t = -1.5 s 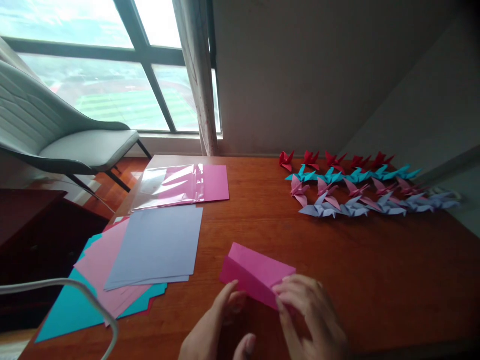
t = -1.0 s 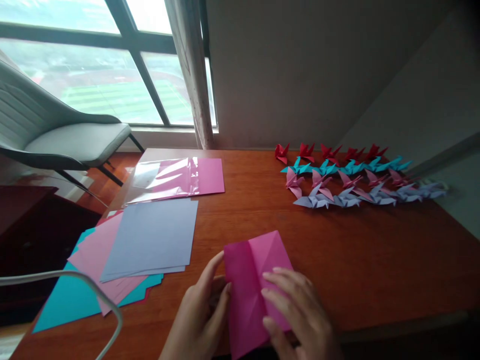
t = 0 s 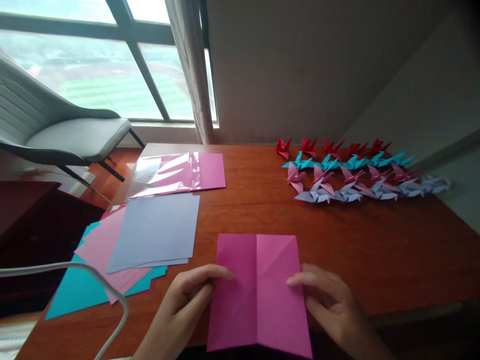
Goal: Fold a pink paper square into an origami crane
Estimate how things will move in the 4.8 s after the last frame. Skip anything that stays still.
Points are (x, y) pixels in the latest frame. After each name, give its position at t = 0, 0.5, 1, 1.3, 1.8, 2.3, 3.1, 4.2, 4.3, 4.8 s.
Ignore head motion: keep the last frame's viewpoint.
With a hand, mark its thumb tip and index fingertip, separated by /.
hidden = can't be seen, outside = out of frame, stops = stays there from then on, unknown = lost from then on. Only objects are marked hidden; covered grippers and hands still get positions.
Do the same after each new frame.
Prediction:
pink origami paper square: (257, 287) (261, 288) (261, 277) (260, 276) (260, 275) (264, 280) stops
left hand: (217, 279)/(225, 274) (228, 294)/(239, 288) (229, 285)/(238, 289) (243, 297)/(236, 268) (242, 270)/(233, 255) (239, 268)/(237, 271) stops
right hand: (300, 290)/(289, 289) (294, 292)/(283, 287) (301, 289)/(291, 287) (292, 287)/(290, 292) (287, 285)/(292, 245) (289, 265)/(289, 267) (295, 262)/(295, 265) stops

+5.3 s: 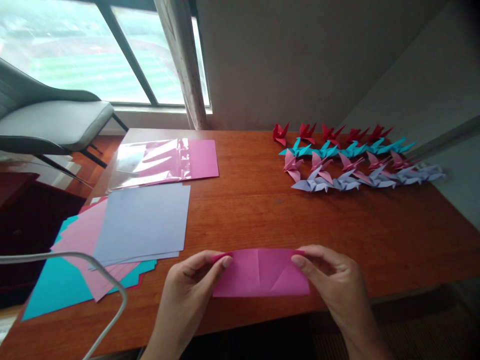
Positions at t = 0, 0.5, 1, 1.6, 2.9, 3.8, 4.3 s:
pink origami paper square: (259, 273) (262, 276) (259, 273) (255, 250) (255, 244) stops
left hand: (231, 260)/(230, 264) (232, 261)/(231, 264) (230, 257)/(225, 265) (225, 236)/(225, 243) (248, 257)/(252, 249) (249, 261)/(252, 238) (250, 261)/(252, 240)
right hand: (292, 256)/(292, 257) (294, 254)/(295, 260) (288, 252)/(289, 254) (277, 231)/(280, 238) (264, 245)/(259, 243) (300, 256)/(293, 246) (262, 245)/(261, 247)

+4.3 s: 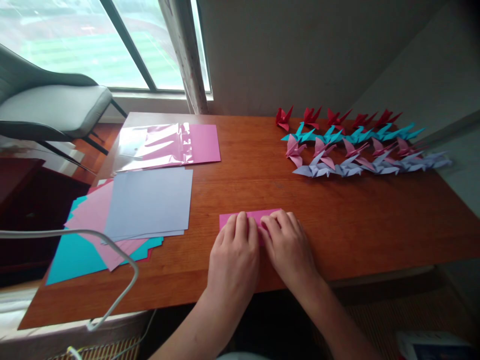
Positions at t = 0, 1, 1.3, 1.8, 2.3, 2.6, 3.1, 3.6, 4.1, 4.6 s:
pink origami paper square: (257, 226) (253, 229) (256, 235) (254, 235) (256, 245) (248, 247) (250, 228) (248, 229) (249, 226) (249, 222)
left hand: (250, 241)/(252, 222) (221, 247)/(221, 224) (222, 240)/(217, 214) (220, 246)/(208, 214) (197, 245)/(214, 232) (221, 244)/(227, 237) (239, 233)/(241, 218) (237, 237)/(241, 217) (237, 237)/(241, 217) (241, 240)/(243, 214)
right hand: (262, 226)/(261, 228) (281, 220)/(282, 205) (285, 224)/(284, 227) (291, 259)/(284, 262) (285, 287)/(273, 288) (276, 267)/(268, 253) (266, 235)/(258, 221) (256, 233)/(251, 216) (259, 231)/(252, 217) (266, 229)/(256, 218)

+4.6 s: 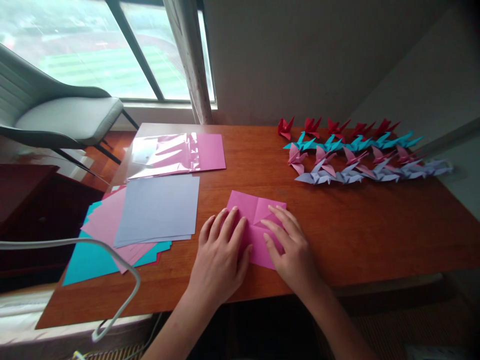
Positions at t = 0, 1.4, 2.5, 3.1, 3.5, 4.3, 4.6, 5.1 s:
pink origami paper square: (253, 227) (256, 227) (257, 226) (256, 226) (258, 229) (254, 218) stops
left hand: (246, 245)/(247, 220) (257, 259)/(252, 223) (228, 233)/(229, 214) (224, 230)/(229, 227) (226, 231)/(231, 236) (229, 234)/(235, 230) (225, 231)/(228, 229) (222, 229)/(223, 226)
right hand: (269, 235)/(260, 224) (280, 222)/(282, 199) (291, 231)/(285, 206) (289, 220)/(291, 204) (293, 223)/(294, 201) (293, 225)/(288, 213) (287, 228)/(285, 225) (284, 225)/(284, 226)

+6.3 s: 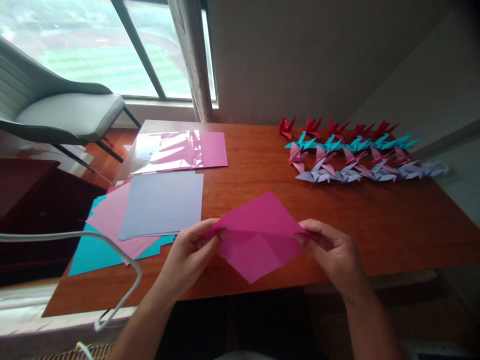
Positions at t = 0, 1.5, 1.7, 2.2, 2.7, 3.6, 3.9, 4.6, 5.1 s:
pink origami paper square: (259, 235) (259, 278) (256, 283) (237, 255) (236, 255) (242, 243) (246, 233) (259, 232) (256, 234)
left hand: (226, 236)/(231, 231) (250, 244)/(245, 235) (253, 245)/(248, 245) (219, 220)/(222, 221) (208, 217)/(218, 216) (239, 232)/(239, 227) (239, 231)/(238, 234) (240, 236)/(240, 241) (239, 235)/(239, 240)
right hand: (296, 237)/(294, 233) (257, 253)/(253, 265) (254, 253)/(253, 267) (271, 252)/(268, 264) (272, 249)/(269, 261) (254, 280)/(258, 224) (265, 250)/(262, 229) (291, 227)/(293, 247) (288, 227)/(287, 220)

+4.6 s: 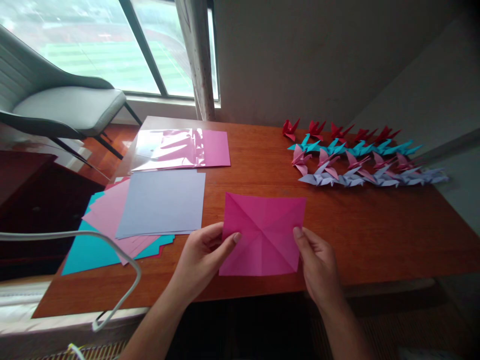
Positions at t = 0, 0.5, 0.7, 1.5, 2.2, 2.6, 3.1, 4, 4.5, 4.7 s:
pink origami paper square: (262, 234) (258, 236) (262, 239) (258, 232) (259, 231) (259, 231) (259, 233) (261, 237) (266, 239) (268, 227)
left hand: (243, 238)/(242, 243) (242, 236)/(242, 242) (245, 237)/(241, 251) (238, 230)/(237, 236) (237, 228)/(236, 217) (236, 226)/(236, 216) (238, 227)/(236, 216) (240, 230)/(238, 233) (240, 236)/(240, 237) (237, 237)/(240, 236)
right hand: (294, 230)/(296, 250) (291, 230)/(290, 223) (292, 228)/(291, 218) (288, 231)/(285, 236) (287, 229)/(285, 233) (300, 228)/(291, 244) (292, 233)/(294, 219) (293, 238)/(287, 225) (298, 232)/(296, 215) (300, 237)/(298, 224)

